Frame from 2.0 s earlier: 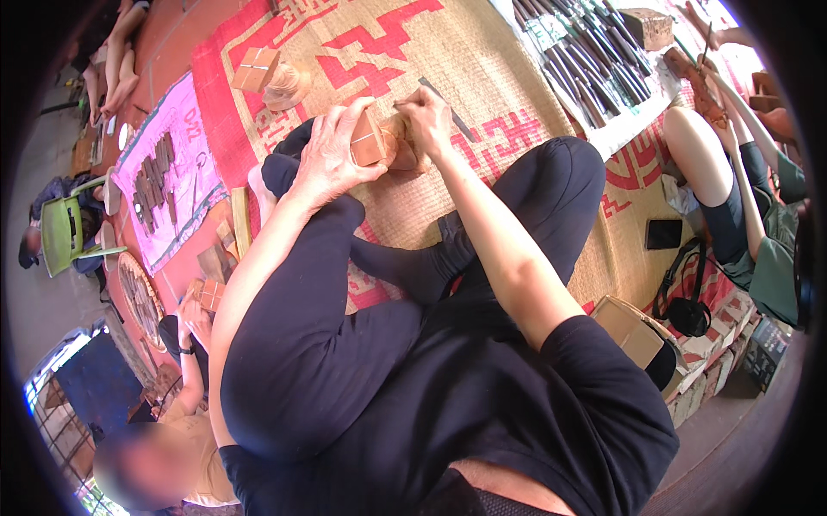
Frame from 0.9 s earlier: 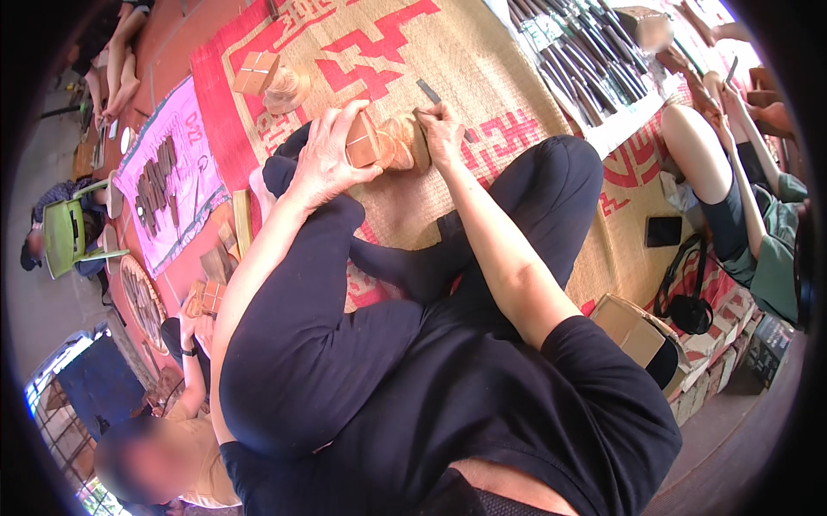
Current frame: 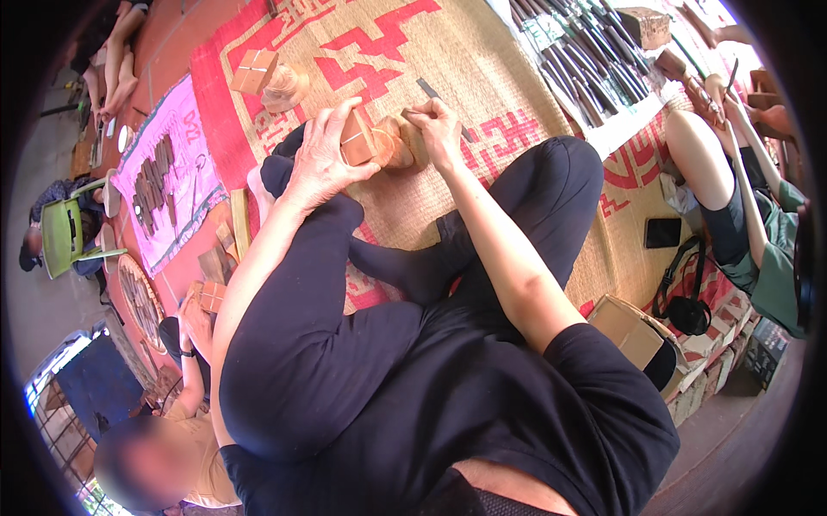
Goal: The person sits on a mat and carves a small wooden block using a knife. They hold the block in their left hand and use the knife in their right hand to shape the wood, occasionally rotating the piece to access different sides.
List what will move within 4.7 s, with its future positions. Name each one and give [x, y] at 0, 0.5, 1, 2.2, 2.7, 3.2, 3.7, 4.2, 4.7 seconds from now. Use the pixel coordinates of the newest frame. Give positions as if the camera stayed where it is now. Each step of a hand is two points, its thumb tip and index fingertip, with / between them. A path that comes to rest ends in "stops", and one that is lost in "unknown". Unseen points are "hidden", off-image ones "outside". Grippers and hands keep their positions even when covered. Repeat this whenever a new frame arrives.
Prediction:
small carving knife: [416, 111] [392, 125] [382, 125] [389, 128] [395, 132] [397, 129] [430, 118] [420, 119] [381, 118]
left hand: [371, 168]/[359, 100] [375, 169]/[363, 99] [375, 171]/[367, 101] [379, 171]/[369, 99] [381, 164]/[363, 92] [385, 163]/[370, 102] [375, 170]/[366, 121] [376, 151]/[354, 109] [377, 153]/[356, 117]
right hand: [406, 113]/[413, 112] [386, 131]/[400, 129] [376, 132]/[388, 121] [388, 132]/[397, 119] [394, 134]/[403, 133] [397, 135]/[407, 131] [427, 120]/[430, 126] [416, 120]/[421, 125] [377, 120]/[387, 117]

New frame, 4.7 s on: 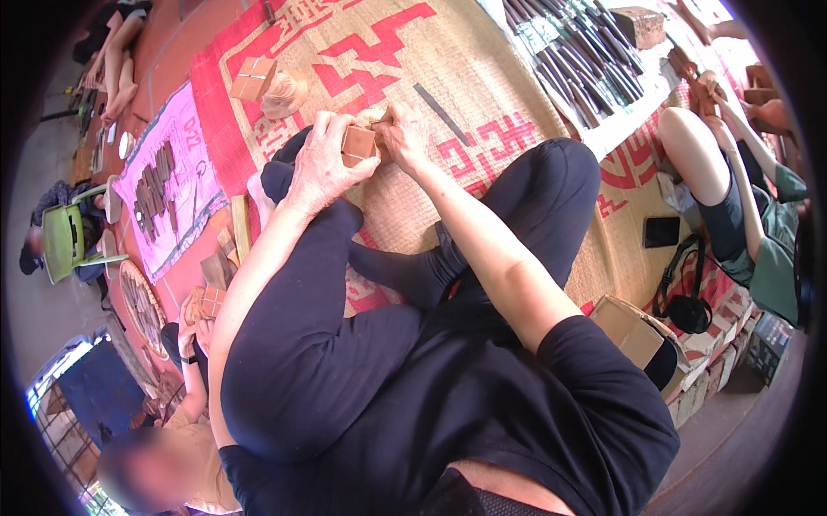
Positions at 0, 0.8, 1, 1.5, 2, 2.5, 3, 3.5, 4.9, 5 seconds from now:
small carving knife: [379, 124] [397, 115] [393, 121] [379, 118] [391, 116] [399, 112] [397, 108] [397, 117] [411, 122] [395, 126]
right hand: [375, 126]/[385, 123] [391, 117]/[402, 119] [390, 121]/[396, 120] [381, 119]/[393, 117] [389, 118]/[400, 115] [393, 114]/[404, 113] [388, 112]/[398, 111] [391, 120]/[401, 120] [414, 125]/[414, 124] [401, 126]/[398, 124]

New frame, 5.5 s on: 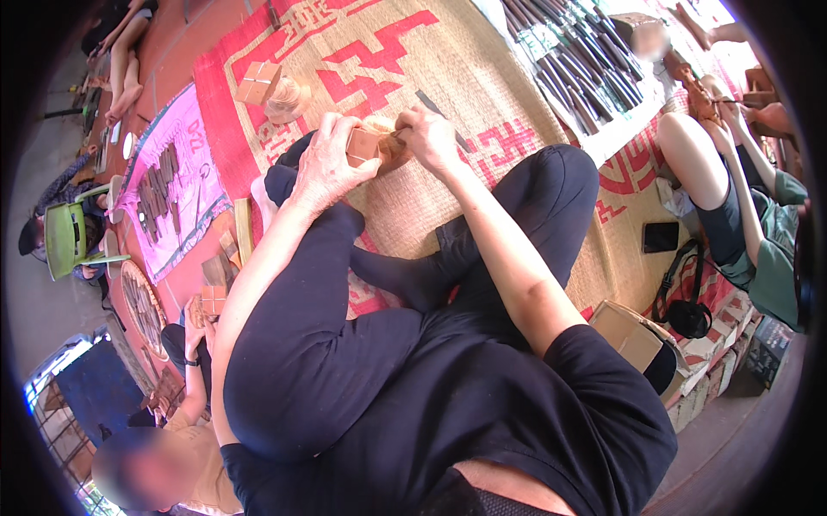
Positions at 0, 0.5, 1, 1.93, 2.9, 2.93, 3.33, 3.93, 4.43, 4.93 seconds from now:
small carving knife: [398, 132] [398, 132] [430, 141] [398, 129] [390, 134] [391, 133] [388, 133] [393, 134] [402, 136] [399, 128]
left hand: [376, 161]/[359, 125] [376, 163]/[359, 126] [372, 170]/[355, 132] [375, 162]/[357, 126] [375, 159]/[355, 124] [375, 159]/[355, 124] [372, 157]/[351, 122] [379, 160]/[359, 113] [377, 188]/[377, 113] [369, 168]/[360, 113]
right hand: [403, 130]/[400, 129] [404, 134]/[401, 131] [428, 147]/[429, 145] [395, 131]/[405, 131] [385, 135]/[398, 136] [388, 131]/[400, 132] [390, 131]/[402, 131] [388, 134]/[398, 135] [396, 135]/[405, 137] [397, 127]/[404, 129]

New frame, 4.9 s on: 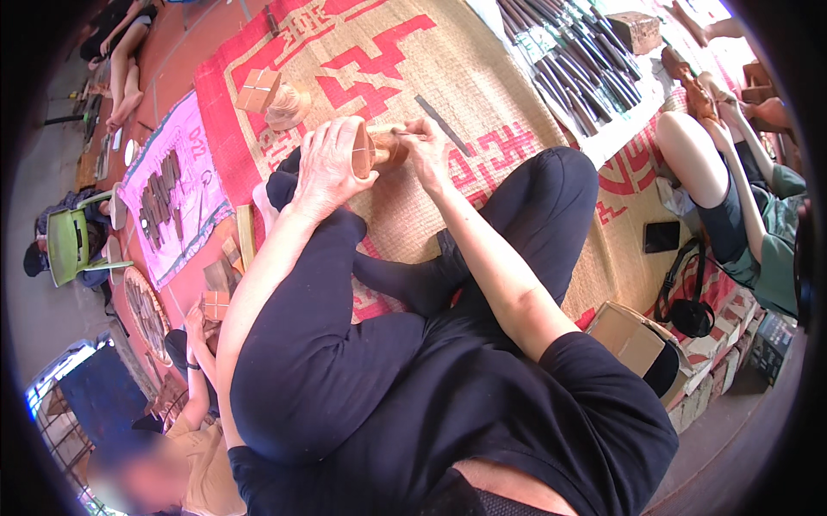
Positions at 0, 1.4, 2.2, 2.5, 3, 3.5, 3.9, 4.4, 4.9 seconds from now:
small carving knife: [401, 133] [394, 134] [403, 129] [419, 131] [399, 128] [415, 133] [415, 133] [416, 134] [403, 129]
left hand: [371, 174]/[361, 119] [379, 181]/[373, 131] [363, 183]/[363, 136] [362, 185]/[361, 138] [358, 186]/[356, 139] [361, 185]/[360, 138] [365, 186]/[366, 137] [364, 187]/[366, 138] [360, 184]/[359, 135]

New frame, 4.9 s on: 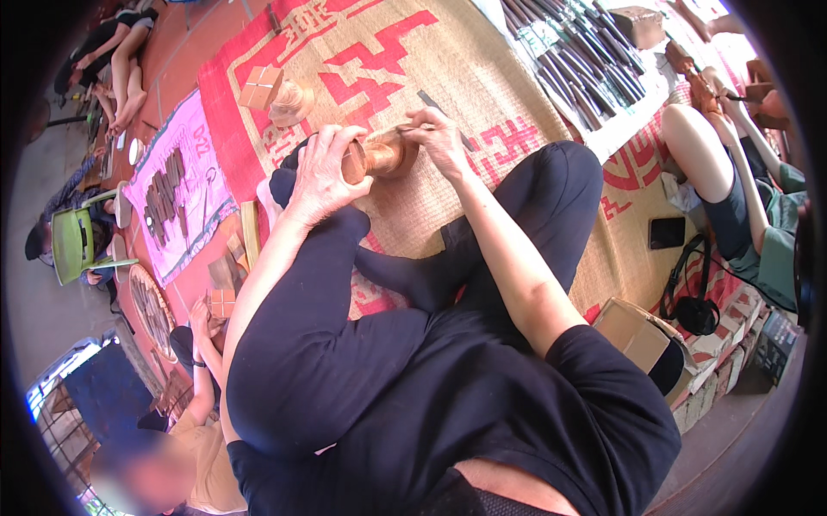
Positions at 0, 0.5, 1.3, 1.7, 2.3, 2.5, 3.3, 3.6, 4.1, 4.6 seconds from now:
small carving knife: [406, 125] [419, 128] [409, 135] [410, 134] [398, 128] [395, 128] [384, 126] [405, 119] [402, 117] [391, 124]
left hand: [363, 180]/[361, 131] [362, 179]/[360, 131] [363, 177]/[358, 128] [361, 176]/[354, 127] [360, 169]/[342, 122] stops
right hand: [408, 133]/[415, 131] [412, 135]/[419, 133] [406, 137]/[412, 135] [409, 137]/[415, 135] [399, 130]/[409, 131] [399, 131]/[405, 132] [387, 130]/[398, 136] [397, 123]/[409, 131] [398, 125]/[408, 133] [394, 129]/[406, 131]

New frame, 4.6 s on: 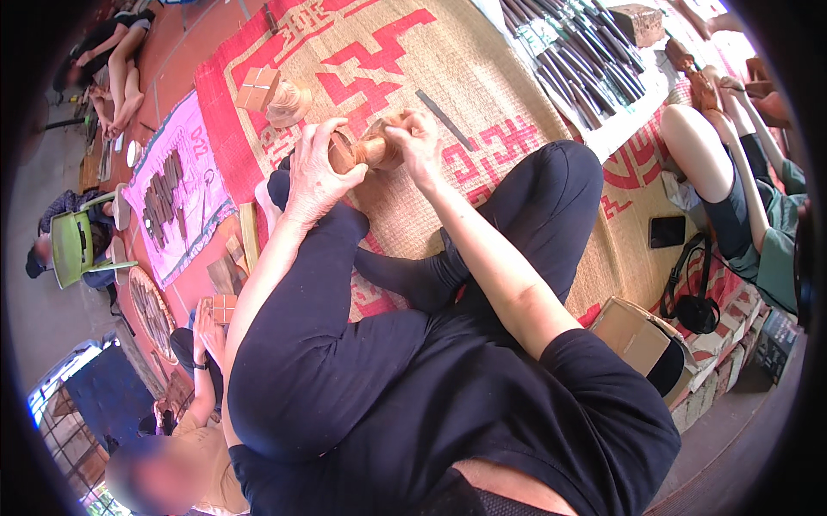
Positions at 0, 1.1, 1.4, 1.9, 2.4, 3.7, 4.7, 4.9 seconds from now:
small carving knife: [389, 124] [404, 117] [396, 122] [401, 126] [406, 128] [412, 111] [383, 115] [405, 120]
left hand: [361, 170]/[343, 121] [358, 170]/[341, 122] [362, 171]/[347, 121] [364, 172]/[354, 119] [358, 171]/[345, 119] [366, 180]/[364, 125] [356, 171]/[338, 120] [358, 174]/[349, 121]
right hand: [392, 128]/[404, 130] [399, 120]/[410, 121] [394, 129]/[403, 125] [397, 136]/[407, 127] [400, 135]/[413, 130] [400, 116]/[409, 113] [387, 116]/[396, 116] [402, 122]/[409, 125]

